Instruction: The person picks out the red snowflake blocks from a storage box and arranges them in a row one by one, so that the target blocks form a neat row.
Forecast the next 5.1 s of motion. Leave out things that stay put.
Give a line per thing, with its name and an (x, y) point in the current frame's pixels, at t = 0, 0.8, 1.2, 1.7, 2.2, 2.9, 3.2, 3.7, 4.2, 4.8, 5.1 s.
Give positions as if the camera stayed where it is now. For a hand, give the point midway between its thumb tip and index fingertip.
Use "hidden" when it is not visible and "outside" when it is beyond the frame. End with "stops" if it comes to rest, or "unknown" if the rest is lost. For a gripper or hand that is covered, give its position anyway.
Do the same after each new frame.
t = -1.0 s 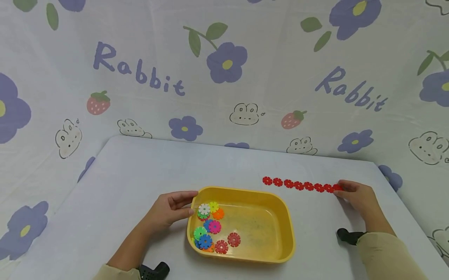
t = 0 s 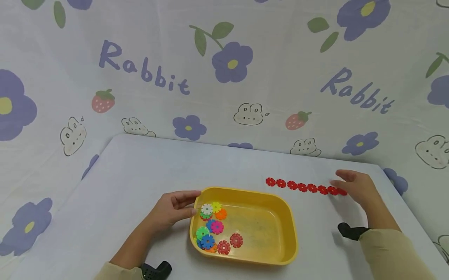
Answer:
red snowflake block: (236, 240) (236, 240) (236, 240) (236, 240) (232, 233) (225, 227) (224, 227) (220, 225) (229, 206) (304, 173) (341, 170)
right hand: (325, 173) (244, 189) (236, 223) (238, 231) (236, 226) (227, 221) (226, 221) (223, 218) (230, 200) (296, 168) (331, 167)

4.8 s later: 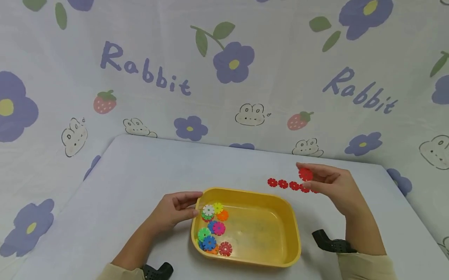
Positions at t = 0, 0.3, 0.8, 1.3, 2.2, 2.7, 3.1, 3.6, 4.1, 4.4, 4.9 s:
red snowflake block: (306, 174) (344, 171) (359, 191) (355, 194) stops
red snowflake block: (225, 249) (225, 249) (225, 249) (225, 249) (225, 249) (225, 249) (225, 249) (225, 249) (225, 249) (221, 243) (220, 233)
right hand: (298, 169) (333, 168) (350, 184) (347, 185) (331, 169) (251, 185) (225, 237) (230, 236) (227, 240) (226, 235) (226, 229)

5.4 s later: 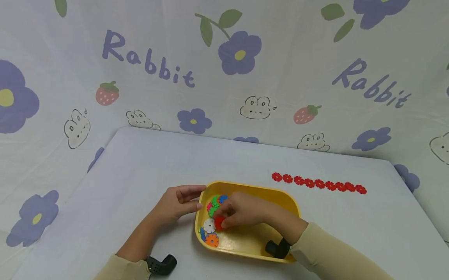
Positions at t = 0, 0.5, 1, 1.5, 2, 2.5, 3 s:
red snowflake block: (220, 223) (218, 223) (217, 223) (217, 219) (247, 166) (281, 160) (269, 174)
right hand: (222, 216) (221, 215) (220, 217) (220, 212) (246, 165) (277, 159) (265, 169)

